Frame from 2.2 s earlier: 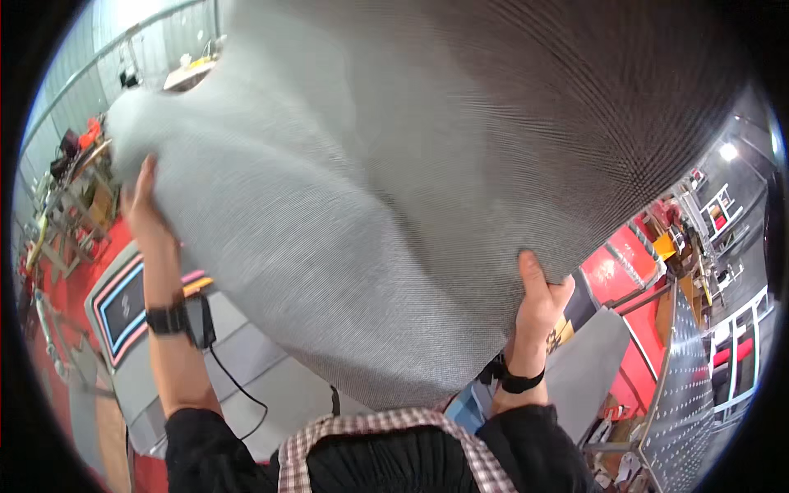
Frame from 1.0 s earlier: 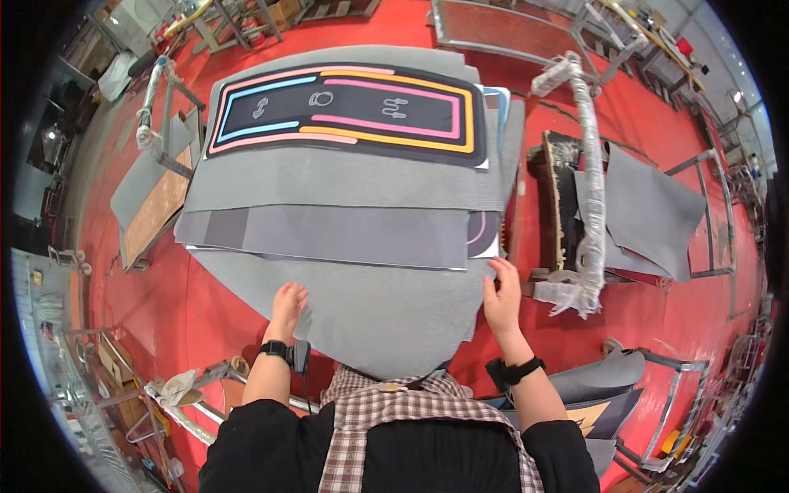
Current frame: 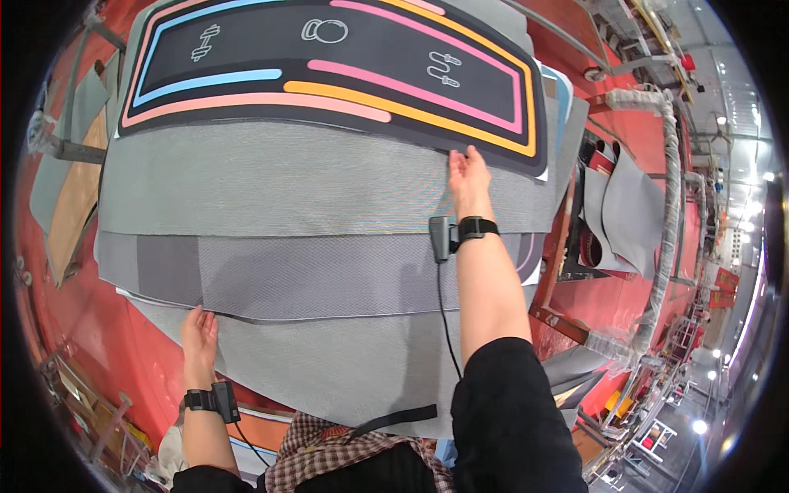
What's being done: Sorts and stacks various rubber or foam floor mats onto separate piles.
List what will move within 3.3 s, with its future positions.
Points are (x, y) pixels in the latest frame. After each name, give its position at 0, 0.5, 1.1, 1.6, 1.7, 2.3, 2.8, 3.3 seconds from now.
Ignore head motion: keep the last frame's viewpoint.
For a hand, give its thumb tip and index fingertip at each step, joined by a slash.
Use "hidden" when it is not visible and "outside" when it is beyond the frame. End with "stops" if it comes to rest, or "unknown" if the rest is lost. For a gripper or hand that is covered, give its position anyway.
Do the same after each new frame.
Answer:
black fitness mat with colorful stripes: (333, 55) (339, 86) (505, 390) (659, 479) (660, 439) (586, 437) hidden hidden
gray-purple color-block mat: (308, 197) (308, 197) (308, 197) (308, 197) (308, 197) (308, 197) (362, 133) (461, 125)
left hand: (195, 307)/(199, 307) (186, 295)/(191, 295) (234, 364)/(247, 334) (656, 475)/(670, 459) (617, 472)/(628, 463) (403, 289)/(387, 286) (423, 266)/(428, 266) outside/(479, 481)
right hand: (474, 143)/(466, 148) (495, 237)/(491, 265) (585, 475)/(583, 465) outside outside (660, 376)/(666, 368) (699, 309)/(701, 298) (724, 221)/(720, 214)

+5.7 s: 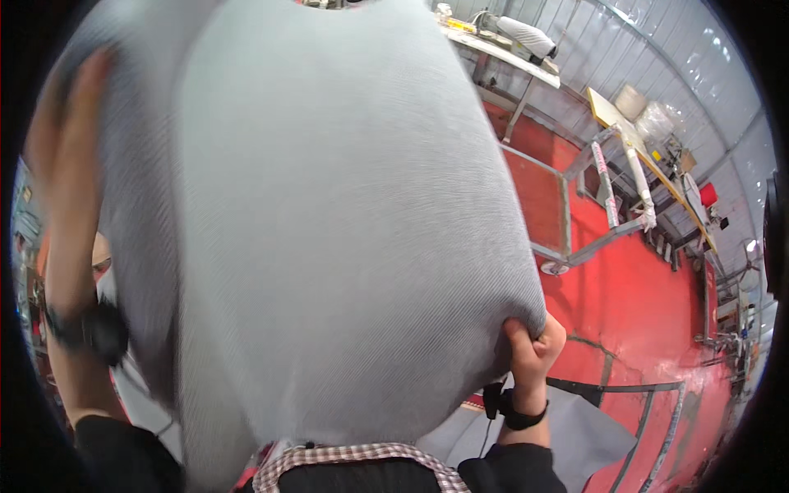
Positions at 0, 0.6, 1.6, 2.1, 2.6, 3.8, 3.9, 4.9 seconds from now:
gray-purple color-block mat: (333, 234) (445, 173) stops
dark mat with pink and teal lines: (190, 317) (190, 317) (190, 317) (190, 317) (190, 317) (118, 323) (110, 327) (119, 441)
left hand: (69, 100)/(76, 57) (143, 354)/(129, 309) outside outside outside (111, 395)/(115, 391) (111, 390)/(116, 387) (70, 364)/(73, 358)
right hand: (505, 322)/(510, 313) (328, 294)/(326, 291) (220, 470)/(217, 459) outside/(199, 485) (175, 487)/(177, 480) (132, 414)/(139, 412) (121, 417)/(127, 414) unknown

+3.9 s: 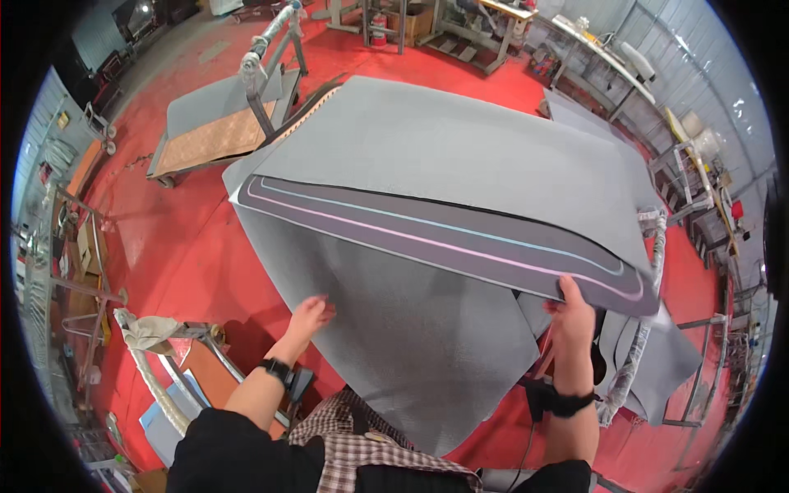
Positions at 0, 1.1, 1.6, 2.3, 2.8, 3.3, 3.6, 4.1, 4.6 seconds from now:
dark mat with pink and teal lines: (450, 179) (518, 333) outside outside (536, 466) stops
tan patterned mat with black border and gray back: (407, 333) (407, 333) (407, 333) (407, 333) (423, 260) (537, 204) (460, 151) (398, 184) (381, 164)
left hand: (326, 304)/(330, 299) (262, 251)/(269, 241) (274, 410)/(274, 380) outside (265, 286)/(268, 273) (307, 307)/(306, 253) (417, 196)/(412, 160) (302, 159)/(298, 144) (298, 181)/(294, 171)
right hand: (568, 276)/(562, 274) (617, 443)/(618, 428) unknown

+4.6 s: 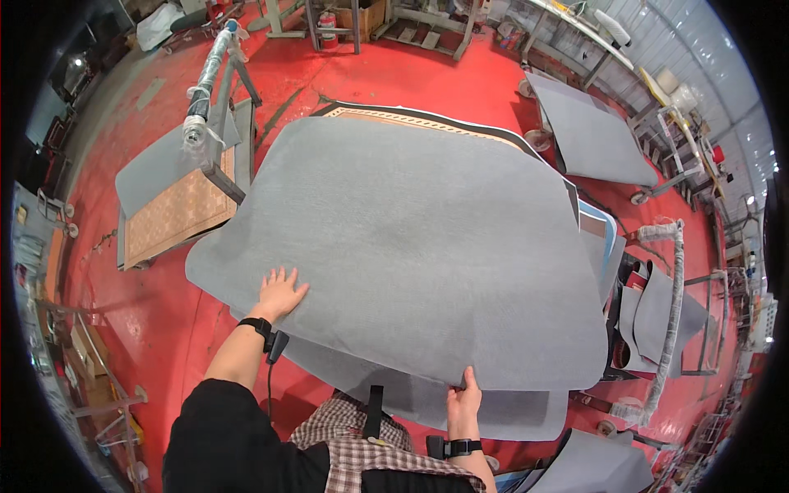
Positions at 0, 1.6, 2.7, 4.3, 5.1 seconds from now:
tan patterned mat with black border and gray back: (401, 246) (454, 262) outside (575, 474) (575, 474)
brown HOME doormat with gray back: (413, 397) (413, 397) (413, 397) (461, 300) (543, 359)
left hand: (304, 287)/(292, 270) (275, 258)/(274, 253) outside (349, 361)/(333, 335) (611, 317)/(595, 301)
right hand: (471, 369)/(468, 367) (559, 391)/(565, 389) unknown

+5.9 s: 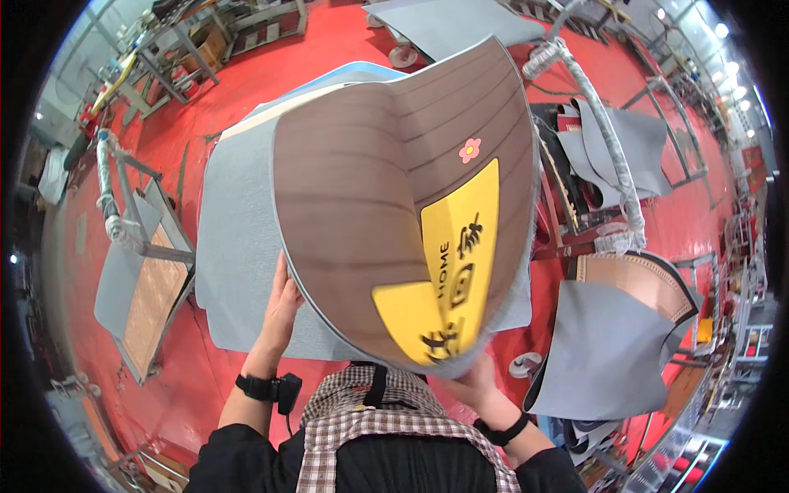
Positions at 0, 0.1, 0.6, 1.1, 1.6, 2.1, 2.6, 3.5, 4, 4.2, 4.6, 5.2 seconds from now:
brown HOME doormat with gray back: (407, 216) (326, 211) (286, 225) (264, 228) (213, 218) outside outside (487, 45) stops
left hand: (283, 284)/(290, 266) (270, 298)/(275, 288) (258, 355)/(268, 347) (247, 359)/(260, 352) (236, 372)/(240, 361) (188, 77)/(204, 72) (283, 177)/(267, 132) (335, 289)/(308, 255) (441, 259)/(422, 225) (544, 241)/(531, 212) (624, 211)/(614, 184) (611, 179)/(598, 146)
right hand: (445, 365)/(443, 343) (385, 370)/(388, 348) (358, 267)/(384, 232) (340, 226)/(365, 211) (345, 211)/(353, 191) (563, 29)/(572, 24) (475, 37)/(476, 30) (529, 236)/(527, 232) (563, 348)/(560, 344) (596, 340)/(594, 337) (629, 291)/(626, 289) (644, 211)/(641, 207)

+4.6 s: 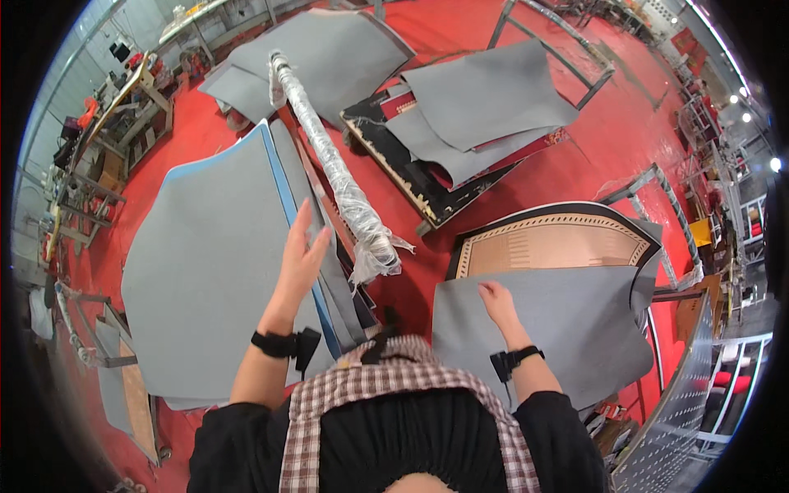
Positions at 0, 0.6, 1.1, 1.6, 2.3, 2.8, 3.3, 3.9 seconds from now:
left hand: (327, 234)/(308, 204) (343, 184)/(307, 156) (322, 167)/(298, 159) (281, 31)/(279, 33) (302, 93)/(285, 101) (307, 88)/(293, 101) (295, 100)/(299, 107) (267, 111)/(267, 120)
right hand: (480, 292)/(481, 287) (485, 171)/(482, 168) (512, 163)/(510, 161) (451, 104)/(452, 108) (355, 52)/(353, 54) (274, 55)/(272, 59) (270, 79)/(270, 82) (308, 39)/(311, 41)

